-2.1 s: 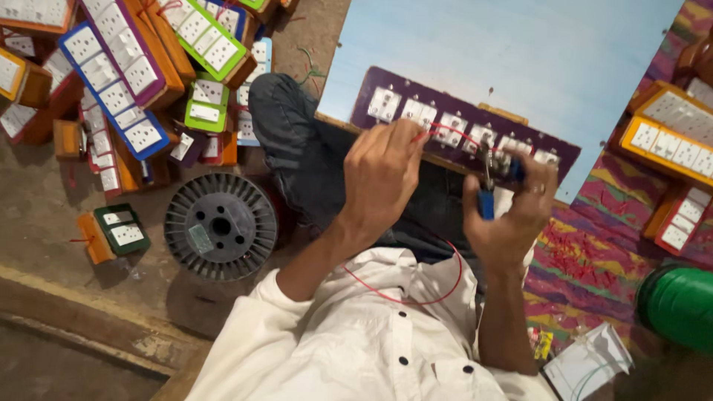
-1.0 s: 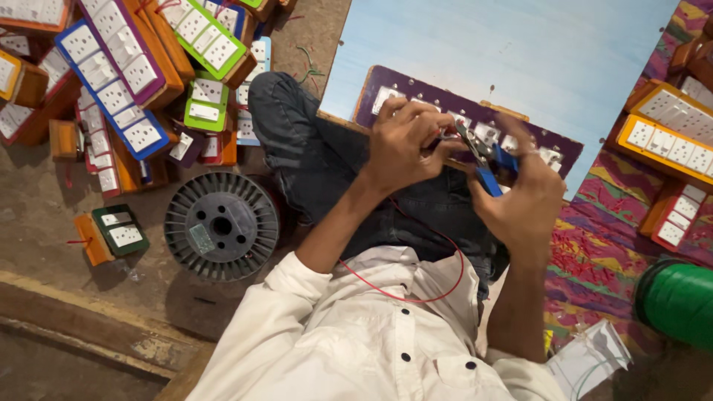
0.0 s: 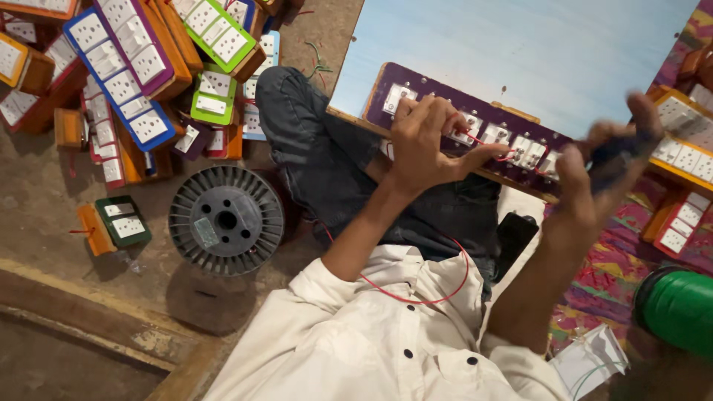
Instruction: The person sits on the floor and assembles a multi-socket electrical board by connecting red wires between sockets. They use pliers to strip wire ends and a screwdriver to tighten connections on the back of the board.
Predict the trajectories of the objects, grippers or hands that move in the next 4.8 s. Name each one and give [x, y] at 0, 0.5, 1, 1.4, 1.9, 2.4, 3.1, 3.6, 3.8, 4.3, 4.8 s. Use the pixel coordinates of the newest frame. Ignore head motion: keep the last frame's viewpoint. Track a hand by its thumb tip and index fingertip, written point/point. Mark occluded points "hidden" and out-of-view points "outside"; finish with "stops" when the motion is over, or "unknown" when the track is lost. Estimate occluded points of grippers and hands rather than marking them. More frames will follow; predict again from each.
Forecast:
blue-handled wire stripper pliers: [610, 159] [557, 100] stops
amber-handled screwdriver: [513, 113] [511, 112] [645, 126] [511, 157] [478, 167] [479, 163] [499, 141] [488, 145] [489, 135] [484, 137] [476, 140]
left hand: [506, 149]/[451, 135] [437, 110]/[434, 103] [455, 135]/[448, 125] [454, 138]/[454, 123] [446, 127]/[451, 114] [445, 127]/[449, 113] [458, 137]/[446, 109] [452, 139]/[432, 123] [451, 138]/[426, 130] [451, 138]/[419, 137] [453, 140]/[437, 127]
right hand: [567, 159]/[617, 123] [515, 101]/[508, 96] [661, 136]/[676, 110] [488, 143]/[490, 135] [458, 145]/[469, 150] [465, 142]/[470, 137] [499, 128]/[536, 121] [486, 145]/[503, 134] [499, 140]/[508, 127] [489, 132]/[497, 123] [486, 143]/[490, 121]

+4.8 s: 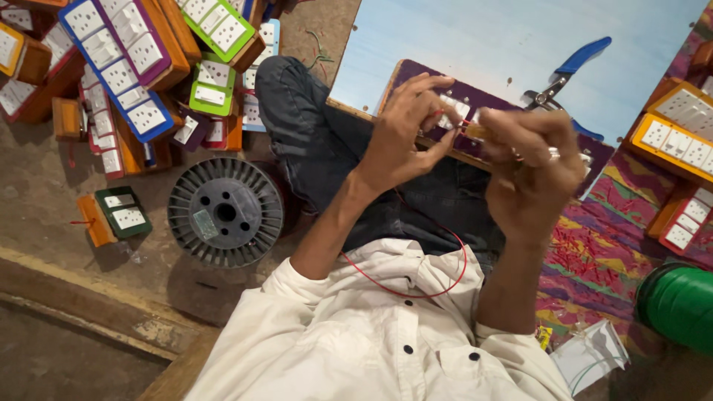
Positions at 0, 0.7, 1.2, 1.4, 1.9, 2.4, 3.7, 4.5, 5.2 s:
amber-handled screwdriver: [478, 131] [484, 131] [485, 119] [473, 122] [475, 129] [462, 124] [462, 127] [457, 137] [456, 131]
long red wire: [432, 295] [431, 294] [433, 295] [433, 298] [434, 301] [420, 290] [415, 288] stops
left hand: [454, 132]/[438, 119] [458, 128]/[433, 120] [448, 121]/[430, 113] [445, 122]/[430, 112] [411, 130]/[411, 128] [419, 145]/[434, 117] [432, 134]/[436, 112] [433, 131]/[442, 107] [426, 131]/[434, 96]
right hand: [488, 135]/[493, 112] [491, 137]/[497, 120] [482, 114]/[515, 97] [467, 113]/[478, 95] [477, 117]/[458, 109] [484, 120]/[463, 106] [472, 121]/[457, 109] [441, 139]/[451, 116] [429, 135]/[458, 117]

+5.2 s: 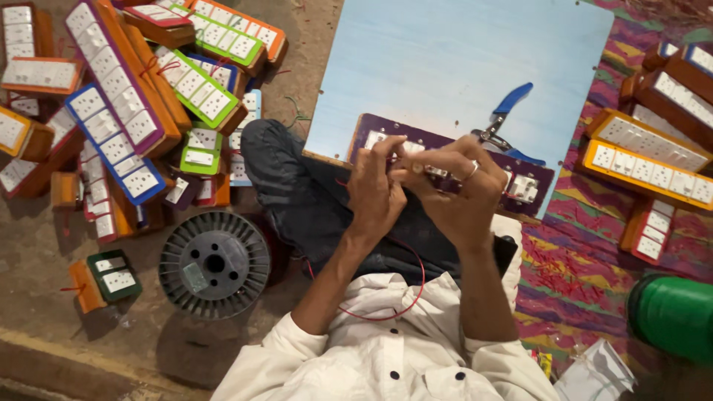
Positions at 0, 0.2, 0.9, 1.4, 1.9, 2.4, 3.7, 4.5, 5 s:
blue-handled wire stripper pliers: [498, 127] [498, 127] [498, 127] [498, 127] [497, 115] [556, 102] [385, 205] [399, 224] [431, 210]
amber-handled screwdriver: [414, 165] [418, 163] [414, 158] [443, 146] [447, 138] stops
left hand: [397, 166]/[398, 137] [398, 162]/[398, 137] [400, 164]/[385, 141] [406, 164]/[388, 141] [406, 163]/[397, 153] [373, 164]/[362, 148] [362, 182]/[346, 167] [388, 207]/[362, 212] [374, 164]/[357, 165]
right hand: [395, 170]/[415, 153] [411, 170]/[414, 150] [425, 162]/[415, 136] [435, 152]/[463, 140] [464, 127]/[468, 104] [539, 123]/[589, 76] [373, 215]/[378, 208] [385, 228]/[393, 220] [413, 207]/[439, 190]

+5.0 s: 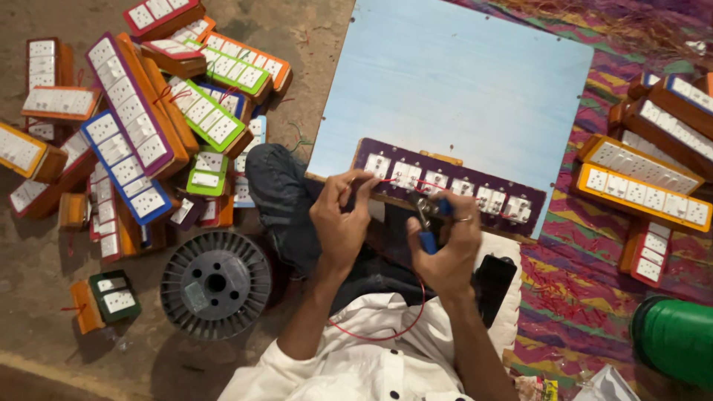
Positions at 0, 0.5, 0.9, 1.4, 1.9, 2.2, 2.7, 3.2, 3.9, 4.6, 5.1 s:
blue-handled wire stripper pliers: [429, 218] [425, 206] [428, 201] [429, 207] [468, 179] [456, 125] [471, 129] stops
amber-handled screwdriver: [440, 157] [440, 157] [440, 157] [440, 157] [440, 157] [447, 154] [460, 150] [423, 153] [406, 162] [396, 171] [452, 196]
purple six-socket panel: [449, 187] [449, 187] [449, 187] [449, 187] [449, 187] [448, 181] [443, 178] [469, 184] stops
long red wire: [401, 333] [401, 334] [400, 333] [400, 336] [400, 331] [397, 333] [404, 331] [411, 324] [394, 321] [392, 313] [402, 318]
left hand: [376, 178]/[360, 179] [378, 183]/[357, 189] [399, 178]/[382, 176] [420, 199]/[390, 185] [411, 183]/[374, 179] [372, 161]/[353, 162] [388, 161]/[367, 151] [398, 167]/[379, 150] [393, 168]/[383, 153] [390, 171]/[380, 155] [397, 169]/[372, 159]
right hand: [412, 218]/[436, 203] [418, 209]/[443, 179] [424, 211]/[444, 168] [424, 215]/[444, 194] [444, 175]/[477, 165] [438, 140]/[470, 96] [461, 144]/[465, 135] [414, 146]/[409, 125] [389, 171]/[391, 151] [387, 177]/[382, 160] [420, 192]/[429, 175]

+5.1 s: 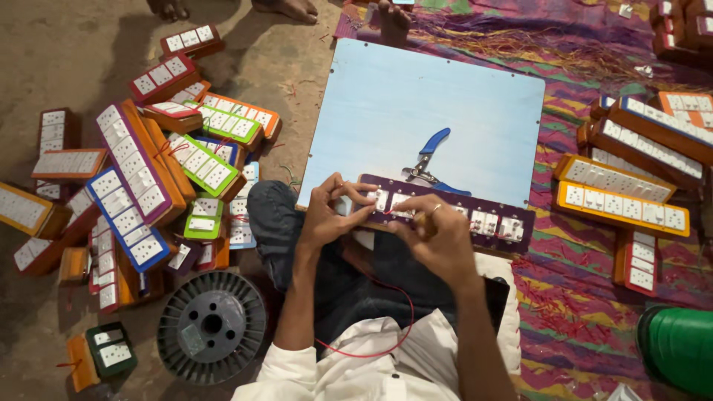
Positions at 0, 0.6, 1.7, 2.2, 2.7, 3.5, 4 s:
amber-handled screwdriver: [421, 224] [394, 223] [388, 220] [384, 196] [368, 198] [369, 196] [366, 202]
left hand: [373, 206]/[349, 198] [368, 211]/[353, 197] [363, 207]/[353, 193] [359, 204]/[357, 194] [366, 205]/[349, 196] [360, 199]/[352, 194] [355, 203]/[355, 191]
right hand: [393, 223]/[399, 207] [380, 212]/[384, 204] [371, 211]/[373, 202] [384, 191]/[384, 161] [365, 190]/[365, 177] [364, 190]/[358, 176] [357, 197]/[343, 182]

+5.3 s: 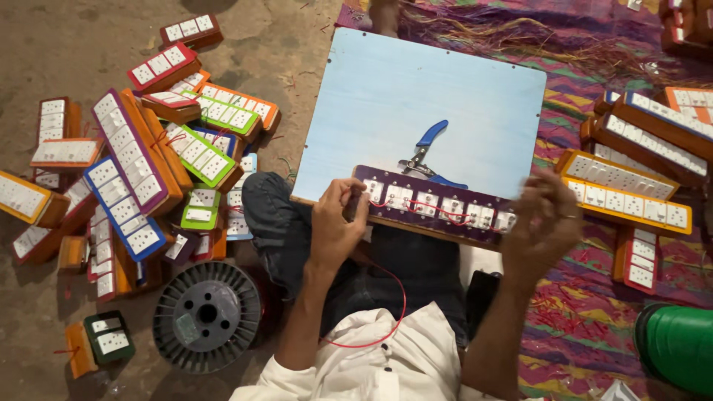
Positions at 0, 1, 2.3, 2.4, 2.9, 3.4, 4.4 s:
amber-handled screwdriver: [535, 209] [573, 191] [504, 221] [511, 221] [507, 225] [509, 218] [503, 221]
purple six-socket panel: [438, 206] [408, 194] stops
left hand: [366, 196]/[353, 193] [402, 207]/[382, 195] [480, 222]/[474, 212] [481, 221]/[475, 211] [486, 228]/[477, 212] [465, 238]/[475, 218] [461, 239]/[473, 221]
right hand: [527, 184]/[530, 178] [556, 183]/[561, 170] [528, 219]/[526, 208] [529, 225]/[527, 209] [515, 220]/[514, 217] [521, 221]/[521, 218] [530, 223]/[520, 218]

